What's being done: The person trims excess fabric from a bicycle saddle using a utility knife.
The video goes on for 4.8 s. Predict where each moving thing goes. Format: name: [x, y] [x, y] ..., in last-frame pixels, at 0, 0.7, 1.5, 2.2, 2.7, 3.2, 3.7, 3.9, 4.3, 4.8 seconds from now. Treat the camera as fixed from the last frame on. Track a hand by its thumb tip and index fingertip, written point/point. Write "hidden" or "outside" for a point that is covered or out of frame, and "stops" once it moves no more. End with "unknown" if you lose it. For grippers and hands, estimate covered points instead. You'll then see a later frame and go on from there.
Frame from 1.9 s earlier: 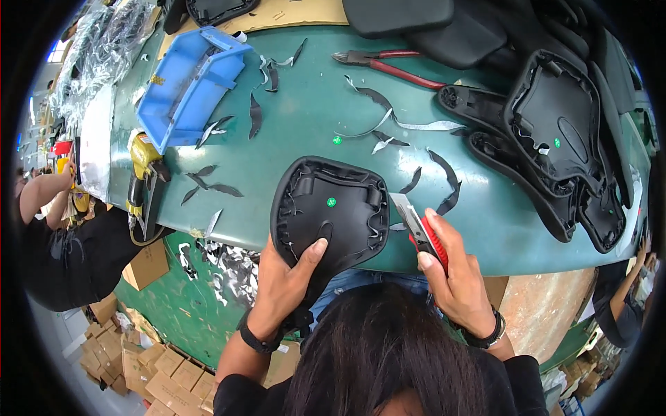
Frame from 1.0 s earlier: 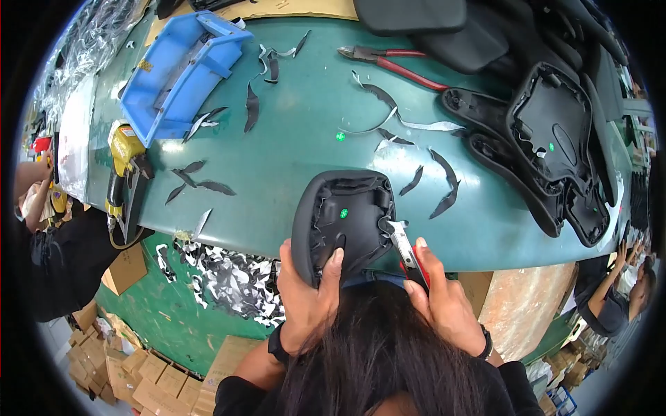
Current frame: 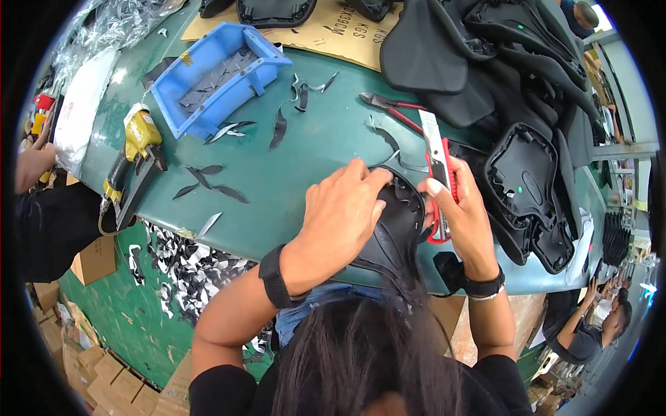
red utility knife: [439, 175] [449, 187] [443, 225] [530, 214] [476, 212] [448, 239] [416, 255] [411, 252] [436, 264] [444, 242]
black bicycle saddle: [387, 227] [391, 230] [395, 240] [325, 78] outside hidden hidden hidden hidden hidden
black bicycle saddle: [421, 52] [421, 52] [421, 52] [421, 52] [424, 48] [370, 205] [382, 205] [379, 201] [381, 203] [372, 202]
left hand: [379, 199]/[381, 177] [401, 201]/[402, 187] [398, 196]/[393, 196] [272, 78]/[283, 48] [430, 29]/[398, 21] [387, 269]/[404, 253] [363, 257]/[372, 212] [365, 255]/[370, 211] [362, 254]/[370, 210] [408, 321]/[403, 307]
right hand: [428, 182]/[432, 162] [444, 194]/[443, 170] [453, 255]/[450, 207] [486, 212]/[514, 187] [454, 221]/[466, 202] [443, 250]/[444, 231] [418, 277]/[417, 245] [417, 269]/[393, 244] [448, 280]/[418, 259] [410, 276]/[456, 222]

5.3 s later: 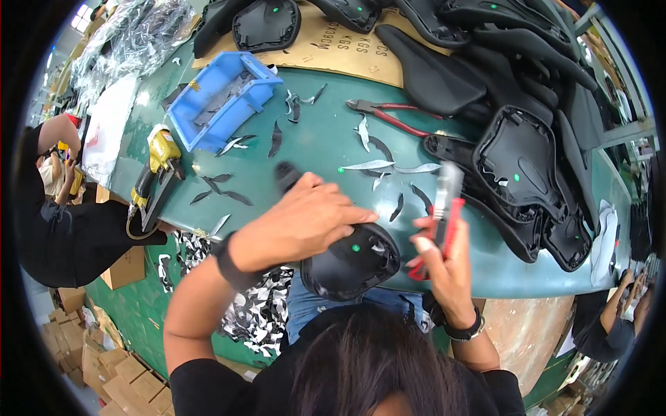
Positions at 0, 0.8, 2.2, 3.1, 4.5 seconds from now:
red utility knife: [441, 220] [428, 254] [430, 257] [399, 257] [422, 119]
black bicycle saddle: [346, 250] [339, 230] [366, 238] [337, 231] [348, 173]
left hand: [353, 235]/[372, 213] [385, 246]/[375, 251] [367, 219]/[375, 182] [330, 249]/[310, 230] [393, 175]/[381, 153]
right hand: [421, 239]/[436, 210] [418, 271]/[428, 234] [429, 279]/[430, 246] [398, 283]/[410, 239] [395, 148]/[404, 121]

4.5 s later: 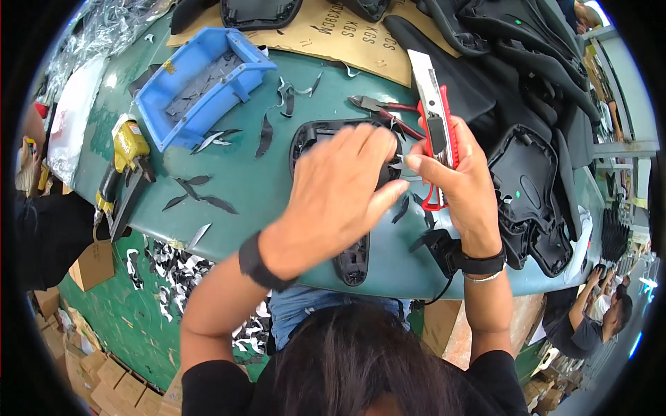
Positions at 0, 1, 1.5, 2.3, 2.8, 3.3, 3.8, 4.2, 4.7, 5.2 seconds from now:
red utility knife: [436, 130] [398, 172] [454, 199] [484, 241] [418, 259] [429, 288] [414, 272] [470, 263] [458, 233] [413, 253]
black bicycle saddle: [346, 182] [335, 172] outside hidden hidden hidden hidden hidden hidden hidden
black bicycle saddle: hidden outside outside [368, 225] [364, 230] [365, 226] [367, 224] [365, 224] [370, 242] [331, 240]
left hand: [398, 188]/[388, 164] [330, 184]/[310, 161] outside [375, 182]/[395, 161] [342, 282]/[346, 245] [342, 273]/[348, 239] [337, 273]/[348, 242] [337, 266]/[317, 235] [342, 221]/[354, 194] [379, 232]/[369, 236]
right hand: [406, 161]/[414, 128] [380, 189]/[404, 161] [434, 209]/[446, 194] [471, 240]/[476, 219] [418, 279]/[424, 242] [441, 309]/[434, 278] [422, 287]/[394, 266] [450, 282]/[458, 249] [438, 246]/[448, 216] [407, 270]/[410, 239]

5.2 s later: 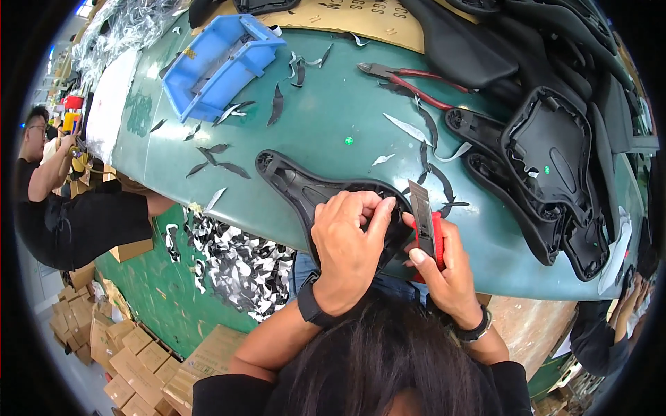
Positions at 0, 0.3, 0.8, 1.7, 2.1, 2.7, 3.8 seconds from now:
red utility knife: [427, 231] [430, 221] [432, 240] [393, 246] [436, 230] [423, 131] [560, 178]
black bicycle saddle: [338, 208] [339, 209] [345, 220] [323, 221] [336, 224] [354, 193] [293, 13]
left hand: [390, 204]/[379, 207] [387, 212]/[379, 218] [349, 210]/[350, 207] [316, 242]/[300, 218] [325, 250]/[305, 236] [393, 235]/[372, 246] outside/[269, 2]
right hand: [418, 248]/[425, 216] [439, 239]/[434, 197] [438, 259]/[433, 224] [390, 270]/[405, 225] [408, 250]/[441, 203] [403, 163]/[412, 116] [494, 172]/[541, 146]

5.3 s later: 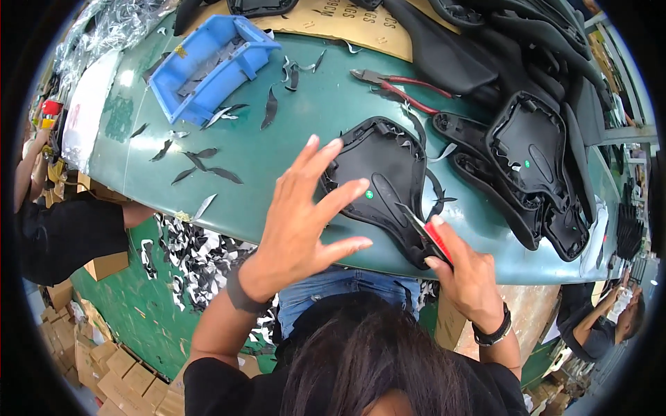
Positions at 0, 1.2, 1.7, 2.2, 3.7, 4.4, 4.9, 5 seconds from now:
red utility knife: [432, 237] [429, 229] [461, 228] [419, 219] [419, 243] [390, 251] [380, 182] [371, 216]
black bicycle saddle: [379, 182] [383, 183] [379, 183] [352, 213] [322, 189] [318, 215] [328, 210] [308, 202]
left hand: [357, 234]/[357, 195] [365, 231]/[351, 180] [366, 220]/[321, 194] [363, 195]/[377, 176] [307, 211]/[292, 180] [314, 231]/[291, 211] [320, 234]/[298, 220] [307, 216]/[291, 200]
right hand: [430, 258]/[439, 215] [438, 259]/[435, 212] [442, 246]/[456, 218] [409, 236]/[414, 212] [419, 267]/[429, 226] [391, 277]/[403, 228] [368, 218]/[381, 168] [353, 250]/[360, 201]

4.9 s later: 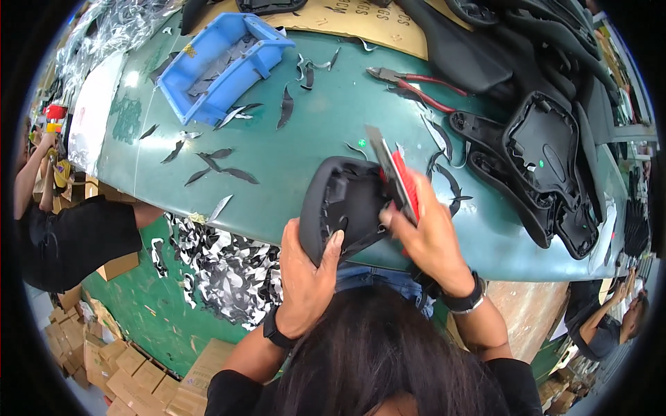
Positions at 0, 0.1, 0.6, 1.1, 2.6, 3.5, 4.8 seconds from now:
red utility knife: [398, 182] [390, 217] [413, 145] [445, 207] [487, 222] [447, 256] [447, 212]
black bicycle saddle: [346, 210] [325, 202] [376, 203] [366, 202] hidden hidden hidden
left hand: [337, 234]/[315, 221] [325, 217]/[308, 201] [385, 162]/[380, 157] [317, 121]/[325, 125] [403, 152]/[419, 130] [345, 246]/[359, 200] [391, 291]/[386, 276]
right hand: [386, 218]/[398, 167] [372, 251]/[379, 202] [401, 176]/[405, 130] [431, 223]/[446, 180] [482, 231]/[487, 209] [458, 273]/[428, 248] [420, 244]/[448, 198]

